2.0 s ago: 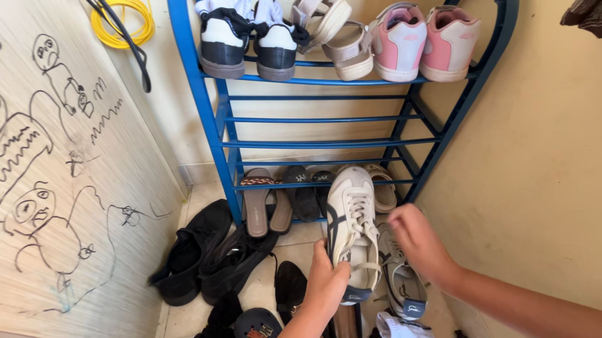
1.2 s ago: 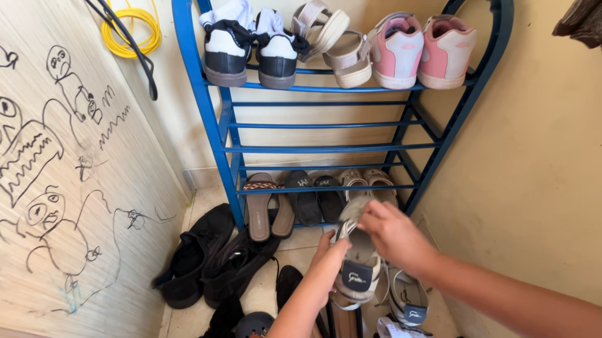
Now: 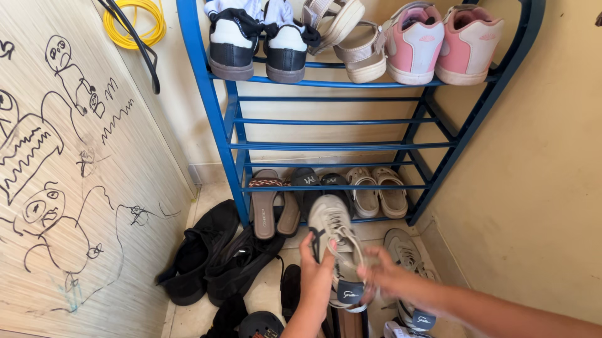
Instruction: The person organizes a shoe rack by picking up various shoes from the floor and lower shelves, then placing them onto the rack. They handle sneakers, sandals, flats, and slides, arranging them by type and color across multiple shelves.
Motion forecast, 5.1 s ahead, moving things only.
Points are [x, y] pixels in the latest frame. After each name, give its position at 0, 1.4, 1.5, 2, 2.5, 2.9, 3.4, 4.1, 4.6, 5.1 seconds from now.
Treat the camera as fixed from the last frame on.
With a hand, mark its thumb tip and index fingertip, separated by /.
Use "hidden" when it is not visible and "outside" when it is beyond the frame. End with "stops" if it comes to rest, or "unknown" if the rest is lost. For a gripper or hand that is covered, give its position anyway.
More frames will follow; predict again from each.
white sneaker with navy heel: [339, 252] [335, 250] [332, 247] [330, 251] [331, 262] [316, 229] [304, 234] [268, 122] [261, 124] [258, 125]
left hand: [334, 240]/[317, 231] [328, 238]/[312, 226] [326, 240]/[309, 227] [316, 253]/[304, 230] [314, 258]/[308, 236] [294, 230]/[289, 208] [278, 243]/[275, 207] [284, 160]/[267, 132] [262, 163]/[259, 132] [260, 159]/[255, 128]
right hand: [361, 264]/[361, 255] [334, 216]/[329, 223] [336, 249]/[337, 247] [348, 263]/[342, 258] [331, 257]/[328, 233] [319, 259]/[310, 247] [308, 248]/[331, 201] [290, 117]/[286, 96] [276, 124]/[275, 103] [277, 121]/[277, 111]

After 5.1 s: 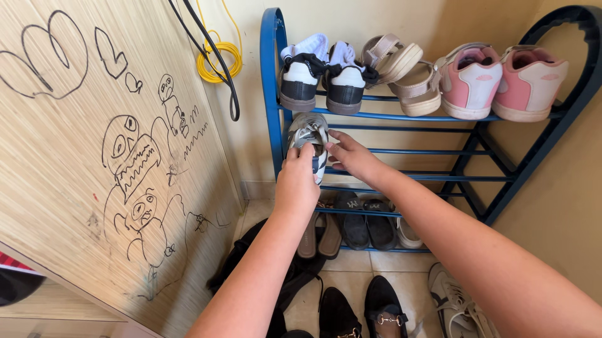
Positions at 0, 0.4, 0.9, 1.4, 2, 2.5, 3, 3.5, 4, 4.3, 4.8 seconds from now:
white sneaker with navy heel: [458, 304] [458, 304] [458, 304] [458, 304] [470, 309] [400, 312] [355, 246] [357, 213] [364, 182] [402, 179] [467, 216]
left hand: [312, 178]/[311, 150] [311, 178]/[308, 151] [378, 186]/[381, 154] [441, 267]/[421, 247] [444, 288]/[422, 287] [375, 282]/[358, 258] [362, 273]/[366, 275] [360, 259]/[365, 265] [378, 238]/[378, 235] [392, 246]/[377, 237] [400, 246]/[376, 241]
right hand: [328, 144]/[327, 134] [370, 168]/[356, 159] [432, 179]/[413, 171] [461, 324]/[443, 283] [444, 292]/[430, 272] [379, 284]/[372, 250] [367, 248]/[370, 238] [374, 237]/[377, 233] [400, 215]/[398, 207] [396, 229]/[385, 216] [404, 223]/[396, 212]

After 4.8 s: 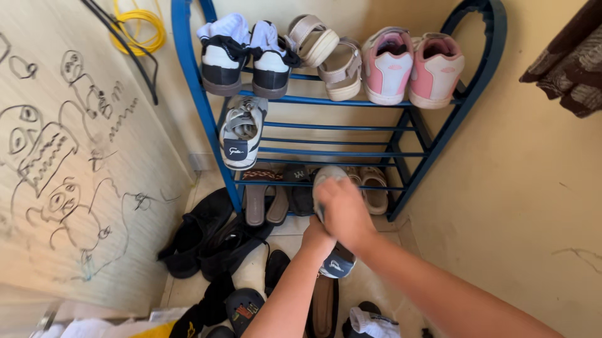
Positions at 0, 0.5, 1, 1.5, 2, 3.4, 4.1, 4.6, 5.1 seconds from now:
white sneaker with navy heel: [333, 222] [338, 236] [334, 176] [315, 183] [319, 198] [361, 171] [352, 181] [332, 172] [303, 130]
left hand: [338, 222]/[319, 217] [332, 222]/[308, 207] [333, 193]/[282, 158] [313, 197]/[279, 164] [320, 189]/[298, 175] [297, 209]/[300, 216] [343, 191]/[342, 193] [318, 201]/[324, 204] [265, 173]/[246, 158]
right hand: [333, 206]/[325, 197] [334, 246]/[340, 221] [340, 202]/[353, 165] [376, 216]/[377, 219] [320, 190]/[318, 191] [384, 166]/[379, 149] [373, 181]/[369, 162] [351, 179]/[360, 162] [320, 131]/[327, 125]

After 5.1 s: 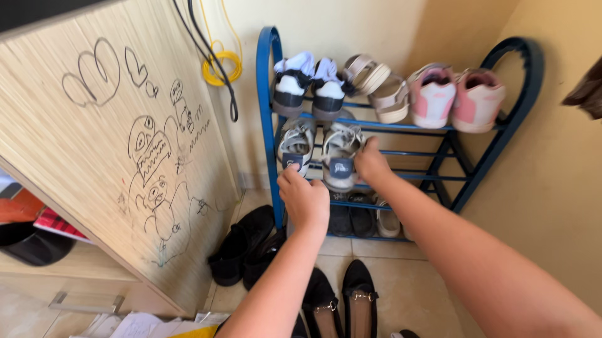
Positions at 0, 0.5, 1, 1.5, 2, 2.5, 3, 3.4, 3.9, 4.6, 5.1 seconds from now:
white sneaker with navy heel: [341, 152] [330, 149] [333, 148] [332, 149] [328, 152] stops
black loafer with gold buckle: [359, 300] [359, 300] [359, 300] [359, 300] [359, 300] [353, 300] [377, 256] [416, 238] [420, 244] [429, 227] [418, 229]
left hand: [313, 181]/[296, 167] [329, 188]/[298, 165] [341, 187]/[312, 162] [338, 192]/[312, 165] [338, 270]/[319, 244] [340, 306]/[319, 283] [362, 260]/[354, 250] [387, 240]/[380, 230] [392, 232]/[377, 208] [406, 210]/[406, 191] [397, 211]/[398, 196]
right hand: [359, 152]/[365, 147] [347, 146]/[356, 144] [353, 143]/[348, 146] [360, 244]/[355, 237] [359, 292]/[357, 273] [365, 299]/[375, 285] [393, 253]/[404, 244] [416, 227]/[420, 215] [416, 227]/[418, 215] [416, 214]/[416, 202] [410, 218]/[414, 211]

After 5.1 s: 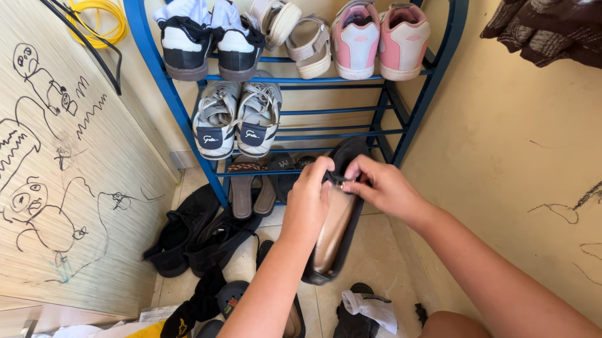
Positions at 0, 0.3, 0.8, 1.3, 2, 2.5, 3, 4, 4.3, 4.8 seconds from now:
black loafer with gold buckle: [337, 210] [337, 208] [332, 213] [334, 185] [349, 189] [364, 185] [361, 183] [355, 204] [361, 211] [350, 211]
left hand: [329, 183]/[327, 167] [319, 181]/[326, 164] [324, 179]/[326, 171] [328, 186]/[319, 186] [343, 176]/[347, 177] [317, 216]/[319, 213] [308, 186]/[309, 191] [333, 212]/[338, 207] [340, 209]/[336, 198] [313, 184]/[360, 187]
right hand: [346, 187]/[350, 179] [339, 198]/[336, 186] [347, 186]/[349, 169] [344, 165]/[342, 164] [369, 146]/[372, 135] [362, 162]/[368, 140] [368, 151]/[373, 133] [363, 191]/[369, 175] [374, 173]/[385, 156] [360, 172]/[357, 162]

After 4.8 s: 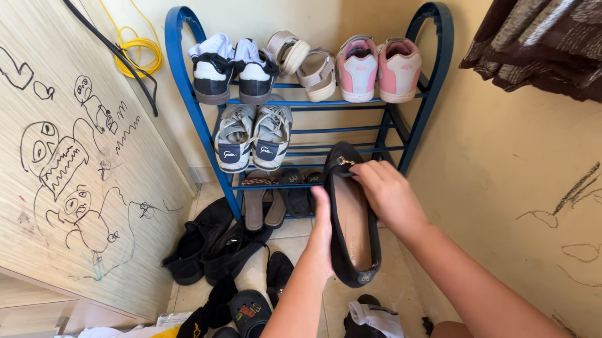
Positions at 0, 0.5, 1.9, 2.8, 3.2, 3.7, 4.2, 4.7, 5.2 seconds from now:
black loafer with gold buckle: [351, 214] [352, 207] [351, 159] [376, 134] [378, 135] [386, 128] stops
black loafer with gold buckle: [279, 281] [279, 281] [279, 281] [279, 281] [279, 281] [279, 281] [284, 300] [289, 254] [344, 203]
left hand: [319, 191]/[360, 195] [324, 181]/[366, 195] [359, 162]/[335, 159] [375, 149]/[370, 144] [361, 135]/[372, 140] [342, 145]/[357, 151] [291, 261]/[291, 257] [301, 262]/[279, 243] [340, 211]/[322, 182]
right hand: [359, 180]/[357, 171] [375, 160]/[376, 154] [362, 208]/[369, 197] [382, 156]/[384, 147] [377, 148]/[396, 125] [344, 199]/[345, 184] [301, 281]/[306, 267] [321, 264]/[320, 256] [365, 183]/[358, 167]

